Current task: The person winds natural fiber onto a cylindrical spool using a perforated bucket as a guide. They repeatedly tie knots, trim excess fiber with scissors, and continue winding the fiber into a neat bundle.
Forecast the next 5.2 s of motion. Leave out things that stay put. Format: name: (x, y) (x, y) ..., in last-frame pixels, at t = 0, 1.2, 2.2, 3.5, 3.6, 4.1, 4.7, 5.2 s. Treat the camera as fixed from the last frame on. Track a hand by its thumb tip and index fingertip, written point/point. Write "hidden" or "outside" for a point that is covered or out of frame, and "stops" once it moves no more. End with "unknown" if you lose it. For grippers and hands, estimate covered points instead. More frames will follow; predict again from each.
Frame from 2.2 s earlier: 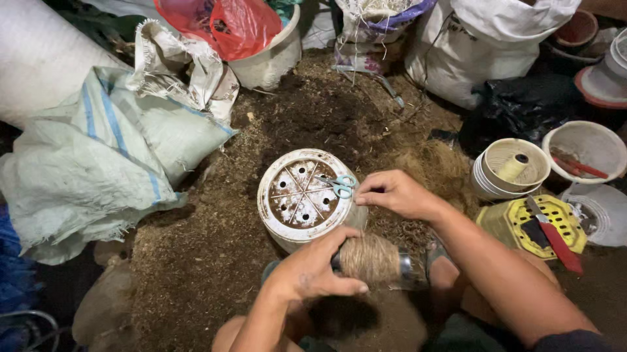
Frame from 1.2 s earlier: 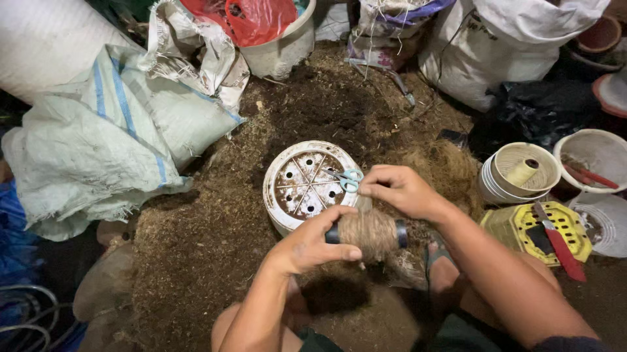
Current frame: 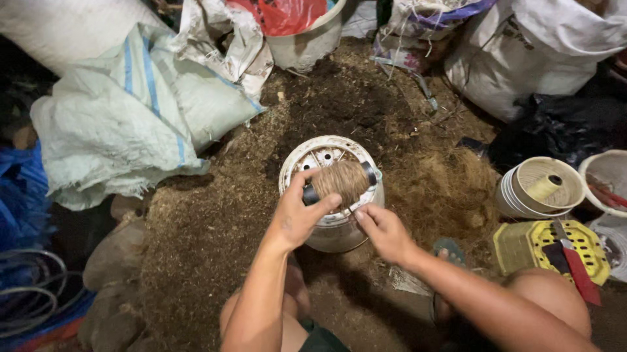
spool of brown jute twine: (340, 182) (216, 153) (362, 193) (341, 168) (335, 164) (381, 212) (347, 191) (367, 228)
left hand: (340, 199)/(326, 175) (189, 174)/(205, 156) (354, 200)/(346, 182) (330, 171)/(316, 162) (335, 172)/(311, 155) (377, 200)/(370, 188) (368, 201)/(336, 175) (362, 247)/(372, 207)
right hand: (357, 220)/(354, 222) (373, 220)/(367, 222) (396, 212)/(407, 152) (356, 235)/(352, 224) (361, 247)/(358, 242) (401, 182)/(393, 184) (422, 215)/(416, 213) (411, 204)/(407, 207)

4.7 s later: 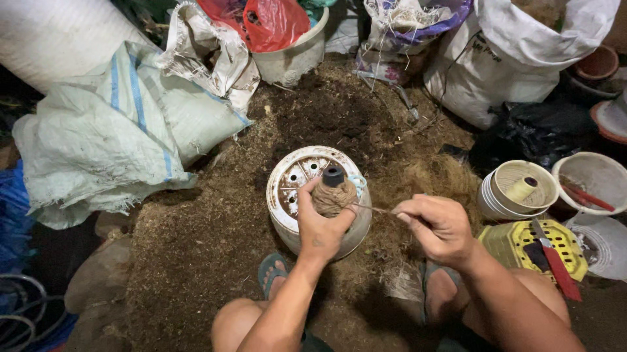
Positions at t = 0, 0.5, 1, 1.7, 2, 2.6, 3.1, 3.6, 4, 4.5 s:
spool of brown jute twine: (333, 196) (352, 230) (332, 217) (339, 256) (330, 222) (346, 259) (318, 206) (344, 271) (333, 235) (210, 174)
left hand: (354, 205)/(323, 180) (346, 248)/(358, 211) (342, 235)/(324, 197) (337, 273)/(344, 241) (337, 242)/(318, 209) (342, 273)/(354, 239) (327, 225)/(303, 188) (338, 285)/(353, 254) (337, 259)/(345, 218) (228, 179)/(186, 159)
right hand: (405, 217)/(399, 215) (396, 207)/(393, 211) (373, 241)/(373, 238) (363, 225)/(364, 221) (353, 232)/(365, 233) (357, 229)/(359, 226) (364, 240)/(359, 238) (360, 237)/(360, 236) (352, 240)/(352, 236) (372, 246)/(371, 240)

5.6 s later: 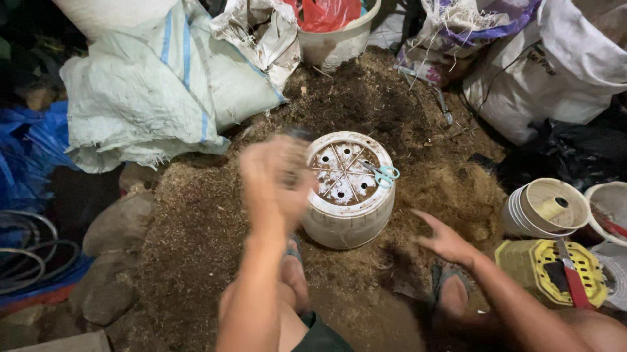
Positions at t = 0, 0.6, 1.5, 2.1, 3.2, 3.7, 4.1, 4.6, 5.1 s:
spool of brown jute twine: (287, 162) (369, 197) (385, 248) (356, 209) (356, 203) (370, 259) (349, 202) (355, 249) (366, 214)
left hand: (303, 178)/(283, 148) (379, 219)/(367, 171) (381, 262)/(391, 234) (365, 226)/(350, 194) (366, 215)/(352, 191) (368, 278)/(365, 240) (359, 217)/(341, 187) (348, 237)/(364, 231) (375, 254)/(352, 195)
right hand: (410, 239)/(411, 207) (403, 232)/(393, 227) (399, 223)/(395, 225) (388, 250)/(387, 246) (384, 249)/(383, 247) (385, 235)/(386, 234) (382, 243)/(378, 241) (382, 256)/(371, 225) (382, 237)/(377, 208)

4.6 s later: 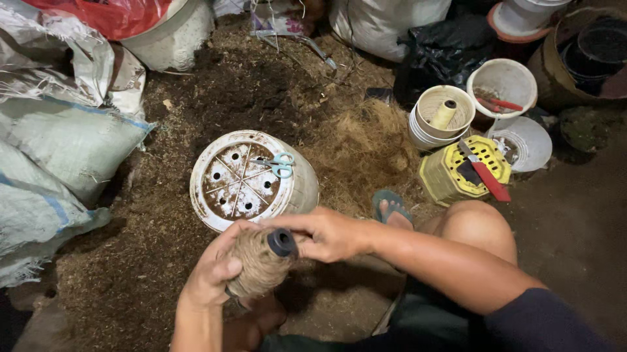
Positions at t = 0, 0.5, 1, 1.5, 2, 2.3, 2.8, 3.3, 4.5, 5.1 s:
spool of brown jute twine: (259, 262) (255, 218) (249, 242) (256, 212) (247, 205) (82, 221) outside outside outside (263, 270)
left hand: (239, 260)/(265, 233) (280, 256)/(232, 204) (221, 250)/(256, 217) (278, 227)/(242, 202) (268, 213)/(234, 187) (109, 210)/(56, 214) outside outside outside (259, 292)/(275, 232)
right hand: (291, 251)/(268, 223) (284, 230)/(269, 200) (283, 232)/(265, 206) (281, 219)/(276, 204) (282, 218)/(278, 207) (312, 207)/(310, 206) (373, 173)/(372, 172) (388, 146)/(387, 146) (314, 203)/(312, 207) (318, 195)/(309, 191)

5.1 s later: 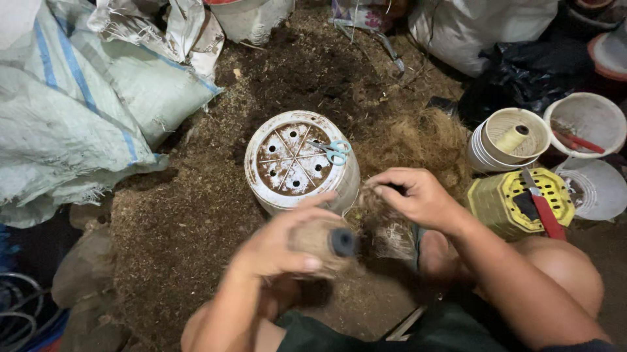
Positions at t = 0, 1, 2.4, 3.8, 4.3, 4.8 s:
spool of brown jute twine: (319, 246) (329, 239) (165, 200) (296, 178) (264, 177) (329, 221)
left hand: (314, 265)/(336, 216) (314, 243)/(352, 216) (119, 221)/(140, 176) (303, 188)/(297, 160) (270, 178)/(261, 161) (336, 258)/(319, 200)
right hand: (380, 191)/(371, 186) (410, 165)/(403, 138) (410, 188)/(405, 175) (324, 232)/(294, 187) (352, 223)/(350, 227) (351, 219)/(341, 216)

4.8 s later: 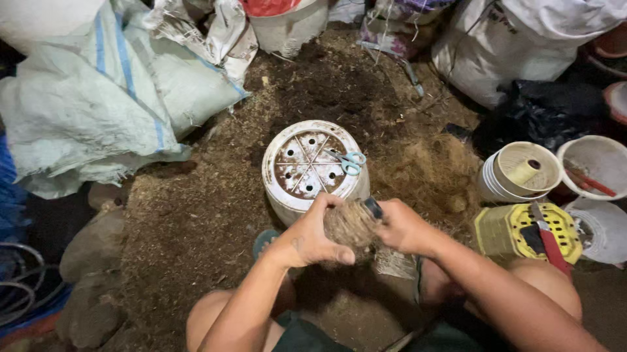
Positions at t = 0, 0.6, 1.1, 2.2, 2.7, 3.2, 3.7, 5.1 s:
spool of brown jute twine: (350, 223) (348, 209) (346, 192) (349, 220) (326, 183) (340, 215) (338, 189) (341, 207)
left hand: (353, 258)/(342, 204) (356, 245)/(329, 192) (334, 204)/(327, 177) (355, 237)/(339, 199) (327, 187)/(305, 170) (353, 230)/(331, 199) (347, 204)/(320, 175) (328, 184)/(322, 189)
right hand: (368, 228)/(358, 223) (368, 219)/(357, 215) (361, 224)/(362, 230) (378, 202)/(378, 200) (351, 237)/(348, 233) (363, 198)/(364, 197) (368, 221)/(362, 223) (365, 199)/(364, 203)

